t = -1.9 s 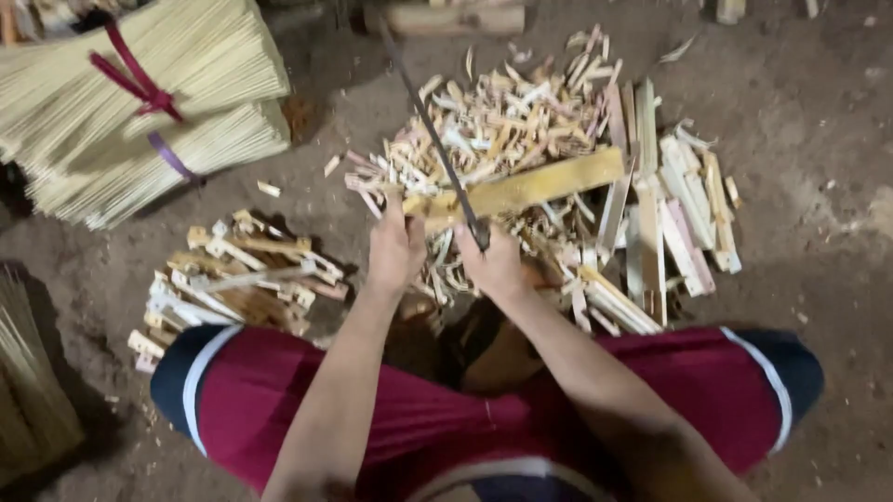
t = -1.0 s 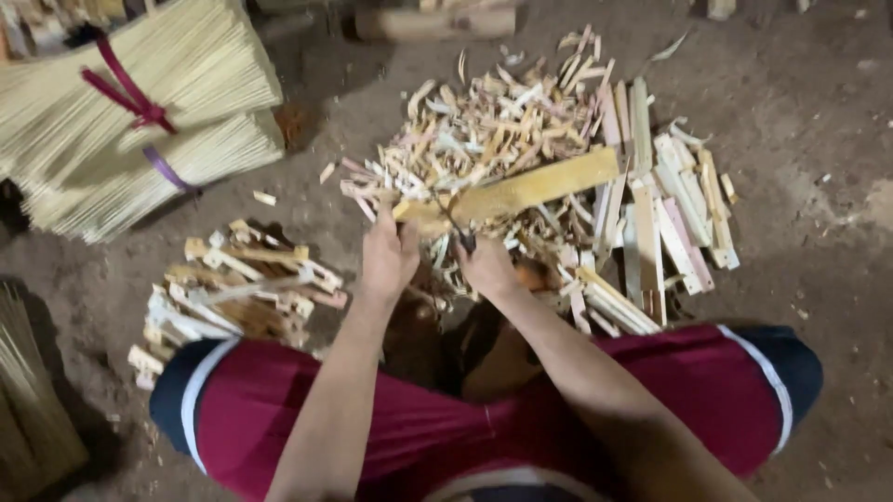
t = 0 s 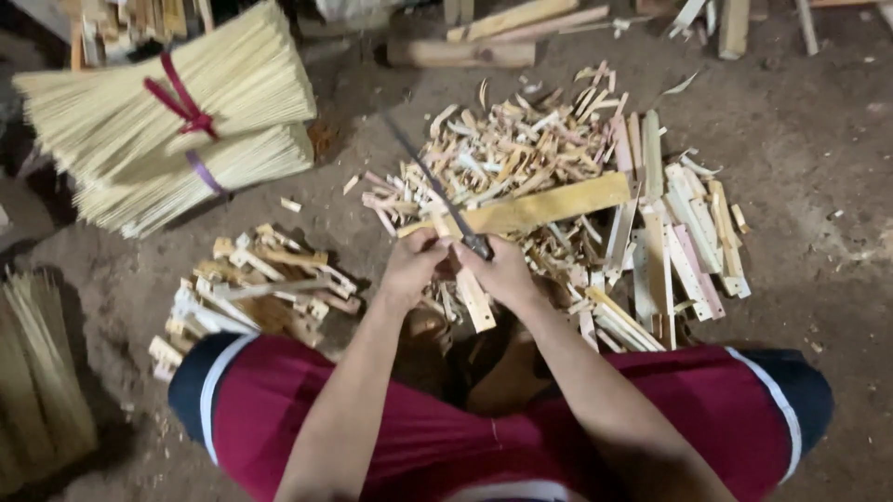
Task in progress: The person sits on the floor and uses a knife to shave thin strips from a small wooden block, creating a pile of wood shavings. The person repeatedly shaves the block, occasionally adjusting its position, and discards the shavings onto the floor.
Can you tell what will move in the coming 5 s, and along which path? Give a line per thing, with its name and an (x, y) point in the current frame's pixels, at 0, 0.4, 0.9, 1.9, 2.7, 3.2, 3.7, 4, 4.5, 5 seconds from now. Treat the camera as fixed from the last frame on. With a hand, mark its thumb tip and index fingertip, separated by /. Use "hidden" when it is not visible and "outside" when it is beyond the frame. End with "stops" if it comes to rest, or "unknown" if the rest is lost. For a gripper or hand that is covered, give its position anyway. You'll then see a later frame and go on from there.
long dark knife: (435, 185) (462, 231) (436, 208) (440, 219) (424, 196) (427, 206) (428, 175) (431, 207) stops
small orange-tan wooden block: (463, 276) (419, 226) (420, 223) (416, 225) (423, 226) (432, 224) (431, 220) (431, 223) (427, 216) (427, 215)
left hand: (452, 242)/(446, 234) (428, 233)/(421, 236) (421, 230)/(416, 229) (411, 235)/(406, 241) (423, 239)/(413, 235) (429, 242)/(420, 237) (432, 231)/(421, 227) (434, 238)/(421, 236) (429, 226)/(420, 230) (428, 228)/(420, 226)
right hand: (444, 251)/(463, 261) (455, 261)/(462, 255) (456, 271)/(467, 281) (458, 261)/(472, 275) (449, 255)/(453, 288) (444, 264)/(467, 285) (447, 256)/(468, 279) (463, 267)/(477, 275) (452, 266)/(467, 279) (462, 261)/(476, 275)

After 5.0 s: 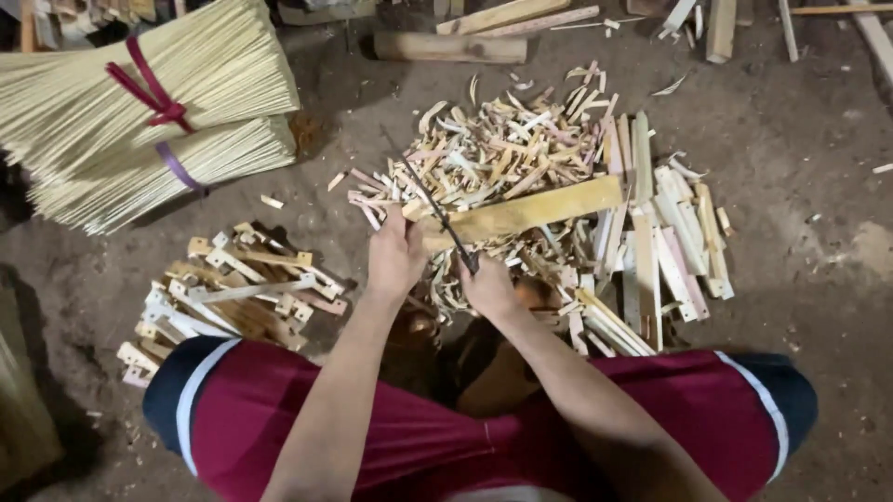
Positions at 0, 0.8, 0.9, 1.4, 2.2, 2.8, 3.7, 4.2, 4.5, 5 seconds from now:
long dark knife: (431, 202) (445, 187) (460, 150) (464, 149) (432, 200) (430, 158) (431, 206) (440, 210) (473, 181) (427, 185)
small orange-tan wooden block: (421, 213) (427, 213) (423, 215) (410, 210) (423, 220) (419, 218) (421, 222) (421, 228) (454, 269) (429, 232)
left hand: (422, 227)/(413, 225) (432, 229)/(423, 230) (422, 229)/(416, 227) (418, 222)/(412, 220) (424, 232)/(415, 213) (429, 228)/(419, 222) (424, 239)/(413, 232) (424, 246)/(411, 232) (452, 277)/(459, 265) (418, 224)/(418, 221)
right hand: (455, 261)/(469, 276) (456, 253)/(474, 279) (460, 239)/(475, 261) (463, 236)/(480, 268) (442, 261)/(463, 279) (449, 246)/(461, 260) (446, 257)/(467, 275) (447, 267)/(456, 285) (469, 234)/(465, 257) (454, 250)/(464, 247)

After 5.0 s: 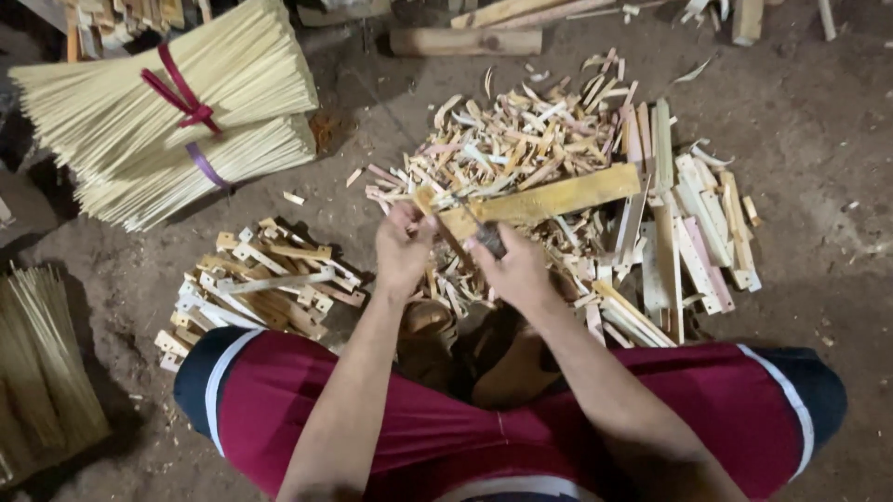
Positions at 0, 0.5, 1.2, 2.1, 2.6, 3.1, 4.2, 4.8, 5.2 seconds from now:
long dark knife: (440, 181) (449, 206) (441, 214) (437, 198) (441, 208) (443, 205) (439, 200) (447, 204) (439, 214)
small orange-tan wooden block: (441, 227) (438, 215) (433, 218) (440, 220) (443, 219) (438, 213) (431, 201) (432, 216) (410, 250)
left hand: (431, 220)/(430, 217) (431, 228)/(429, 224) (432, 237)/(429, 237) (440, 232)/(431, 222) (443, 239)/(433, 230) (440, 229)/(425, 222) (429, 220)/(412, 218) (428, 236)/(416, 230) (395, 276)/(395, 268)
right hand: (466, 245)/(476, 242) (454, 253)/(470, 271) (460, 262)/(477, 277) (454, 255)/(466, 273) (455, 259)/(472, 269) (457, 257)/(475, 265) (462, 249)/(477, 264) (454, 259)/(472, 275) (456, 257)/(474, 276)

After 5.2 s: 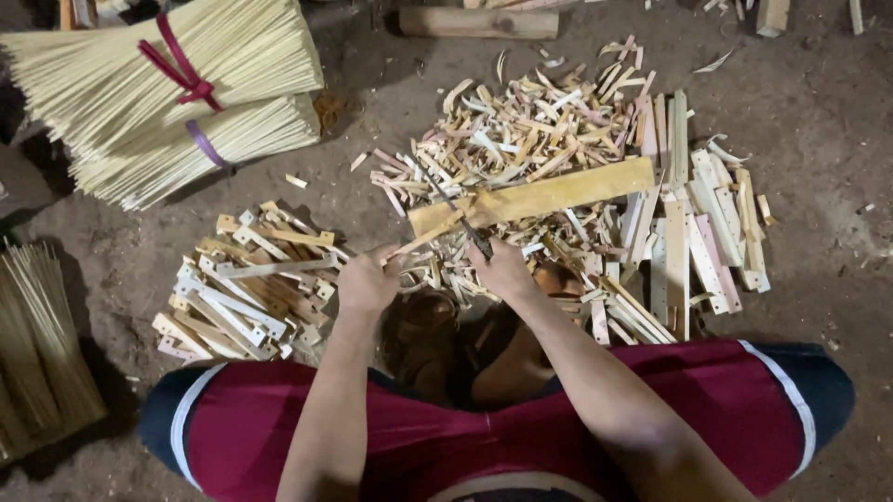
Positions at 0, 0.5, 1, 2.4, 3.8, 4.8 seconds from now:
long dark knife: (449, 202) (438, 190) (424, 168) (595, 139) (524, 119) (462, 178)
small orange-tan wooden block: (421, 240) (413, 244) hidden hidden (185, 301) (185, 301)
small pale wooden block: (677, 261) (677, 261) (677, 261) (521, 206) (482, 183) (437, 194)
left hand: (402, 264)/(402, 255) (405, 260)/(403, 256) (411, 257)/(412, 283) (553, 211)/(538, 188) (511, 198)/(502, 189) (435, 201)/(422, 191)
right hand: (466, 246)/(483, 267) (452, 238)/(459, 265) (439, 238)/(451, 264) (576, 213)/(584, 218) (530, 218)/(536, 214) (471, 246)/(482, 264)

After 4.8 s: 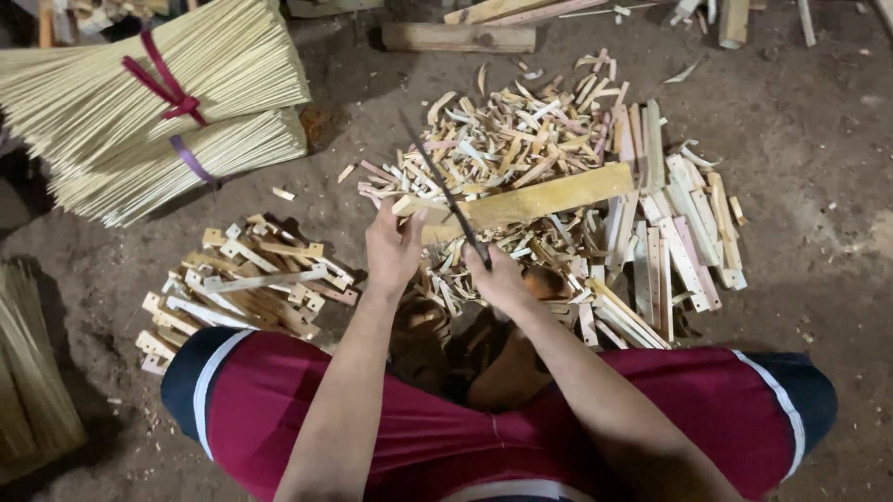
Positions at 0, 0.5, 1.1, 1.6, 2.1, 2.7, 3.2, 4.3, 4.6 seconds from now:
long dark knife: (445, 191) (428, 185) (440, 191) (468, 211) (546, 126) (465, 123) (601, 120) (547, 125) (443, 190)
left hand: (420, 214)/(408, 205) (425, 217)/(411, 210) (437, 220)/(423, 215) (435, 226)/(420, 211) (427, 221)/(413, 200) (429, 216)/(419, 203) (444, 220)/(432, 205) (442, 247)/(435, 237) (439, 229)/(429, 215)
right hand: (458, 256)/(469, 273) (455, 250)/(473, 270) (466, 258)/(477, 281) (457, 247)/(465, 258) (473, 252)/(483, 267) (466, 233)/(478, 256) (515, 253)/(502, 261) (512, 246)/(490, 269) (461, 249)/(478, 289)

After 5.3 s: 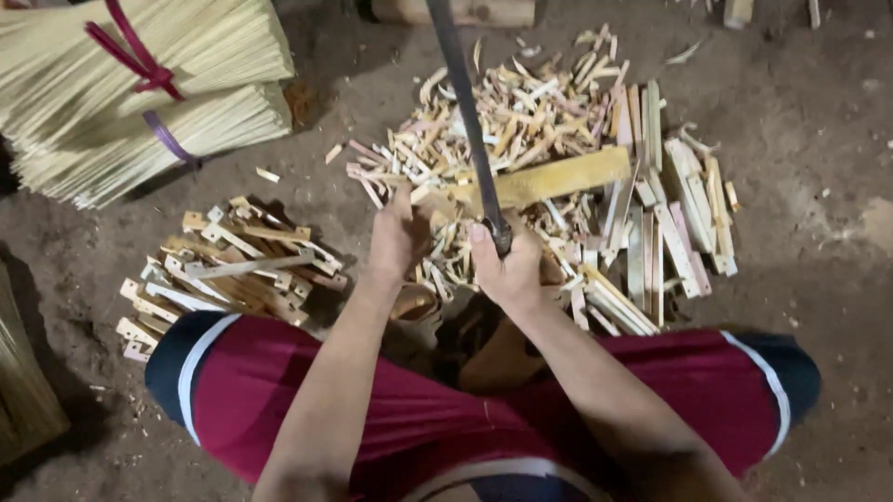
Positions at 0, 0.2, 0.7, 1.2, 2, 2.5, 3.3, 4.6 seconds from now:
long dark knife: (469, 112) (443, 187) (446, 110) (441, 131) (406, 131) (425, 145) (424, 185) (430, 215)
small pale wooden block: (430, 194) (429, 194) (417, 178) (410, 196) (406, 195) (411, 177) (409, 207) (378, 225)
left hand: (427, 208)/(417, 200) (432, 208)/(419, 191) (420, 211)/(408, 194) (410, 214)/(398, 196) (418, 211)/(404, 188) (415, 223)/(400, 199) (421, 223)/(408, 205) (378, 248)/(359, 244)
right hand: (476, 228)/(481, 244) (455, 251)/(469, 260) (450, 216)/(465, 249) (458, 228)/(468, 249) (440, 237)/(455, 252) (443, 219)/(460, 234) (445, 246)/(457, 274) (432, 256)/(453, 278)

